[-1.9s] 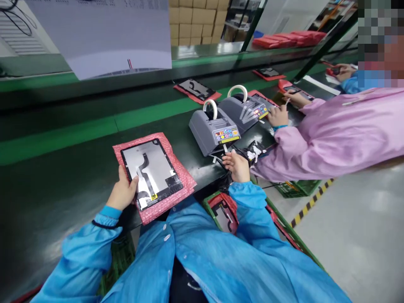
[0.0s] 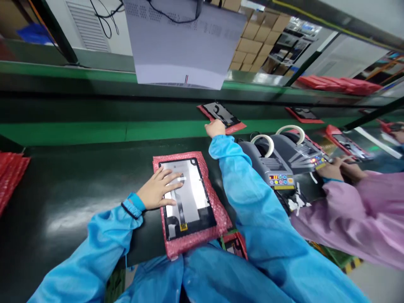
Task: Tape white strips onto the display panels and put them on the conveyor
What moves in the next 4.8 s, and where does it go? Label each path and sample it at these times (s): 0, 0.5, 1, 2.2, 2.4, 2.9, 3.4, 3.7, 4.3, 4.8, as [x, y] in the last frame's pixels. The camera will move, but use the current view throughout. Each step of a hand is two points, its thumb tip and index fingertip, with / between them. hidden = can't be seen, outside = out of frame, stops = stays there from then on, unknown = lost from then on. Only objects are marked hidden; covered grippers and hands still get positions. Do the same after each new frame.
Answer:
display panel on red bubble wrap: [222, 114] [214, 112] [203, 108] [185, 186] [192, 190] stops
white tape strip: hidden hidden hidden [275, 191] [262, 192] [189, 174] [185, 174] [186, 175] hidden hidden
white tape strip: hidden hidden hidden hidden hidden [270, 192] [270, 192] [270, 192] [275, 190] [298, 193]
left hand: [176, 202]/[183, 181] [175, 204]/[182, 180] [170, 174]/[169, 161] [157, 173]/[154, 165] [171, 184]/[171, 180] [179, 202]/[187, 183] [179, 203]/[187, 182] [179, 202]/[187, 183] [195, 195]/[196, 181] [221, 208]/[215, 194]

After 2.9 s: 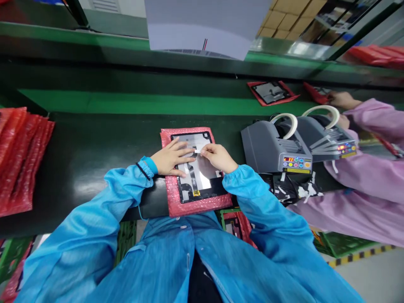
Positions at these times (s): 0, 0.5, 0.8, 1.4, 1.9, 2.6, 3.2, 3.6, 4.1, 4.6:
white tape strip: [283, 177] [283, 177] [283, 177] [292, 177] [320, 183] [269, 162] [236, 149] [227, 146] [224, 149] [214, 156]
white tape strip: hidden hidden hidden hidden [288, 176] [248, 179] [221, 165] [215, 162] stops
left hand: [186, 177]/[195, 161] [185, 178]/[195, 160] [185, 178]/[194, 161] [202, 171]/[203, 159] [226, 187]/[221, 174] [249, 177]/[238, 174] [215, 163]/[212, 166] [211, 160]/[207, 164] [210, 162]/[206, 164] [214, 153]/[210, 155]
right hand: [201, 152]/[201, 157] [196, 151]/[196, 155] [190, 152]/[199, 157] [294, 178]/[281, 182] [303, 179]/[301, 182] [248, 179]/[262, 168] [224, 164]/[234, 155] [217, 161]/[226, 151] [215, 163]/[224, 153] [223, 156]/[222, 161]

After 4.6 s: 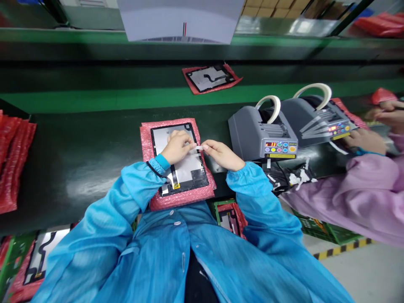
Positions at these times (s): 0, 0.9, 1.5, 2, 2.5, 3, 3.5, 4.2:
display panel on red bubble wrap: [179, 159] [179, 159] [179, 159] [121, 148] [82, 155] stops
display panel on red bubble wrap: [210, 78] [210, 78] [210, 78] [210, 78] [165, 73] [166, 99] [169, 139] [175, 165]
white tape strip: [198, 148] [197, 151] [100, 142] stops
white tape strip: [269, 163] [269, 163] [269, 163] [269, 163] [269, 163] [269, 163] [269, 163] [229, 181]
left hand: [195, 144]/[192, 147] [192, 150]/[189, 154] [146, 156]/[144, 160] [86, 148]/[85, 151] [53, 151]/[41, 148] [128, 147]/[129, 142] [156, 135]/[154, 136] [152, 160]/[148, 143]
right hand: [201, 146]/[203, 152] [198, 150]/[201, 152] [198, 149]/[201, 153] [136, 139]/[137, 131] [167, 85]/[165, 86] unknown

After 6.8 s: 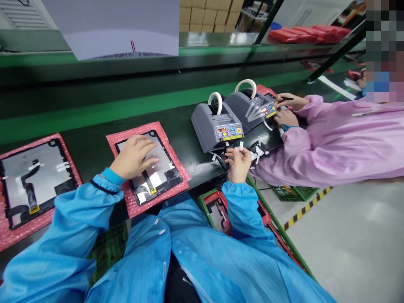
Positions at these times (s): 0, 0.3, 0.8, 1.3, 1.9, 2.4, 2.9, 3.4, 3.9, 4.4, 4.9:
display panel on red bubble wrap: [148, 168] [148, 168] [148, 168] [148, 168] [148, 168] [148, 168] [148, 168] [148, 168] [148, 168] [151, 167] [41, 181]
white tape strip: [241, 146] [243, 142] [184, 143] [172, 138] [171, 141] [171, 143] [165, 152] [166, 154] [167, 156] [32, 173] [32, 173]
white tape strip: [227, 145] [228, 145] [180, 160] [168, 156] [167, 158] stops
left hand: [157, 159]/[158, 147] [169, 162]/[170, 153] [181, 158]/[177, 160] [165, 155]/[164, 160] [164, 157]/[163, 163] [159, 154]/[158, 154] [161, 151]/[159, 156] [161, 154]/[160, 159] [162, 156]/[159, 158] [121, 170]/[120, 175] outside/[1, 196]
right hand: [236, 147]/[238, 151] [230, 144]/[241, 148] [182, 159]/[192, 148] [168, 154]/[180, 143] [170, 156]/[175, 145] [170, 150]/[175, 148] [166, 149]/[169, 151] [168, 153]/[169, 154] [166, 156]/[174, 155] [168, 149]/[170, 151] [68, 153]/[67, 152]

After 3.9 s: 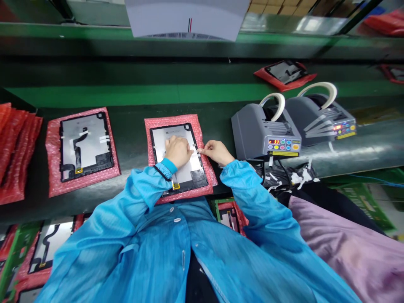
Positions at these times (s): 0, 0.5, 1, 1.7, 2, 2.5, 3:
display panel on red bubble wrap: hidden hidden [163, 153] [163, 153] [163, 153] [163, 153] [170, 161]
display panel on red bubble wrap: [179, 160] [180, 160] [85, 148] [57, 149] [45, 142] [45, 143] [75, 151]
white tape strip: [196, 151] [82, 139] stops
left hand: [192, 151]/[189, 151] [151, 154]/[150, 159] [57, 148]/[58, 151] [106, 164]/[91, 140] [69, 166]/[58, 140] [72, 167]/[62, 141] [111, 169]/[110, 154]
right hand: [196, 151]/[205, 153] [201, 145]/[202, 147] [111, 127]/[110, 125] [91, 132]/[84, 131] [91, 134]/[83, 132] [97, 136]/[94, 137] [144, 123]/[128, 122]

